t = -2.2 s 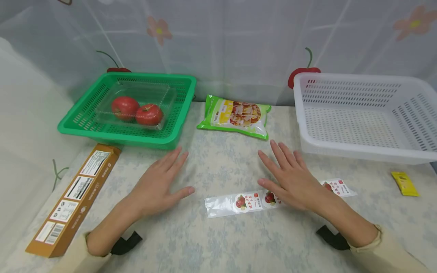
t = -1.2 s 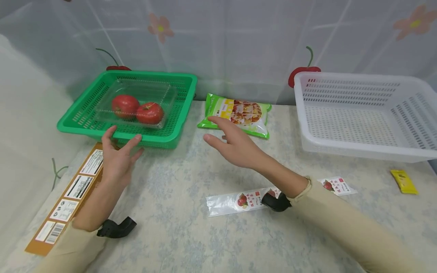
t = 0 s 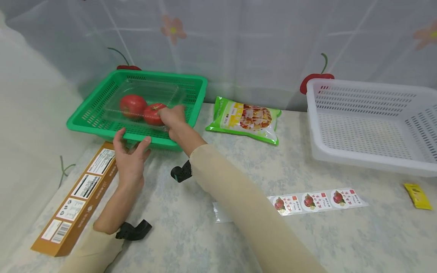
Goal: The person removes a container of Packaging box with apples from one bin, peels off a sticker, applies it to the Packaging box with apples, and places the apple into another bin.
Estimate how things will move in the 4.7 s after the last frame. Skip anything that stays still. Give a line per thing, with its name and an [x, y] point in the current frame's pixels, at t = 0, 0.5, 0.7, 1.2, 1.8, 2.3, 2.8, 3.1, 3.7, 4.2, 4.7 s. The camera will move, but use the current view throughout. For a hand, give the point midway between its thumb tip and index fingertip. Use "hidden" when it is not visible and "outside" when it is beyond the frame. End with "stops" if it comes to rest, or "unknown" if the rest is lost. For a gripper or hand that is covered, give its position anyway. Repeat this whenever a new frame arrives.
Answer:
clear plastic box with two apples: [143, 104] [141, 105] [142, 104] [136, 103] [151, 94] [195, 101] [247, 139] [251, 148] [244, 148] stops
right hand: [169, 110] [157, 108] [156, 108] [150, 109] [181, 94] [235, 109] [289, 147] [298, 160] [284, 155] [282, 161] [284, 160]

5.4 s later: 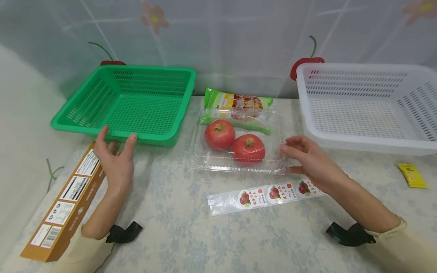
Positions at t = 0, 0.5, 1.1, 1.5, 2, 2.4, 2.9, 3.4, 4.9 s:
white sticker backing strip: [281, 193] [281, 193] [294, 189] [292, 187] [291, 187] [291, 187] [291, 186] [291, 188] [305, 199]
left hand: [121, 130] [159, 152] [230, 200] [227, 202] [226, 203] [225, 203] [226, 201] [227, 195] [229, 200]
right hand: [285, 144] [295, 158] [252, 199] [242, 197] [241, 200] [241, 198] [242, 199] [241, 200] [245, 199]

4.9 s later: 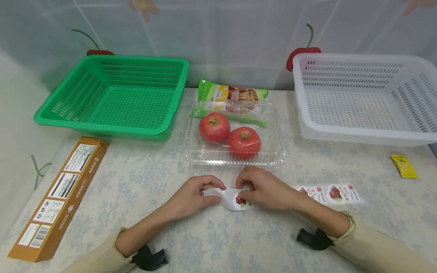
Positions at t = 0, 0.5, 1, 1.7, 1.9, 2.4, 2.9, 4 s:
white sticker backing strip: [300, 193] [296, 187] [291, 186] [288, 184] stops

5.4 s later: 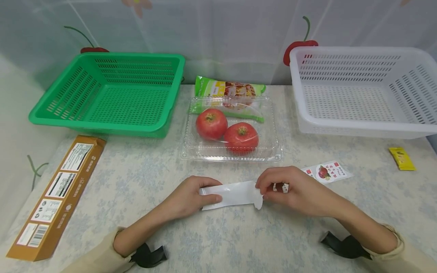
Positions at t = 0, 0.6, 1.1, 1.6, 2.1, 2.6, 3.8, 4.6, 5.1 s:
white sticker backing strip: [251, 192] [275, 194] [279, 189] stops
apple label sticker: [258, 196] [266, 192] [259, 170] [250, 143] [233, 119] [228, 123] [226, 124] [225, 125] [224, 127]
left hand: [224, 194] [221, 195] [218, 187] [204, 171] [192, 138] stops
right hand: [264, 198] [274, 190] [268, 164] [260, 138] [241, 113] [234, 114] [231, 119] [223, 126] [222, 120]

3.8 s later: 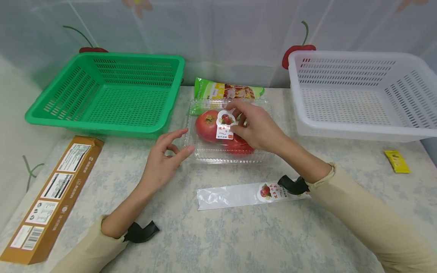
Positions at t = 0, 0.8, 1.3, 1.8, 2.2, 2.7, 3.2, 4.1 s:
right hand: [230, 120] [222, 128] [221, 122] [226, 126] [226, 125] [231, 119] [230, 119] [236, 127]

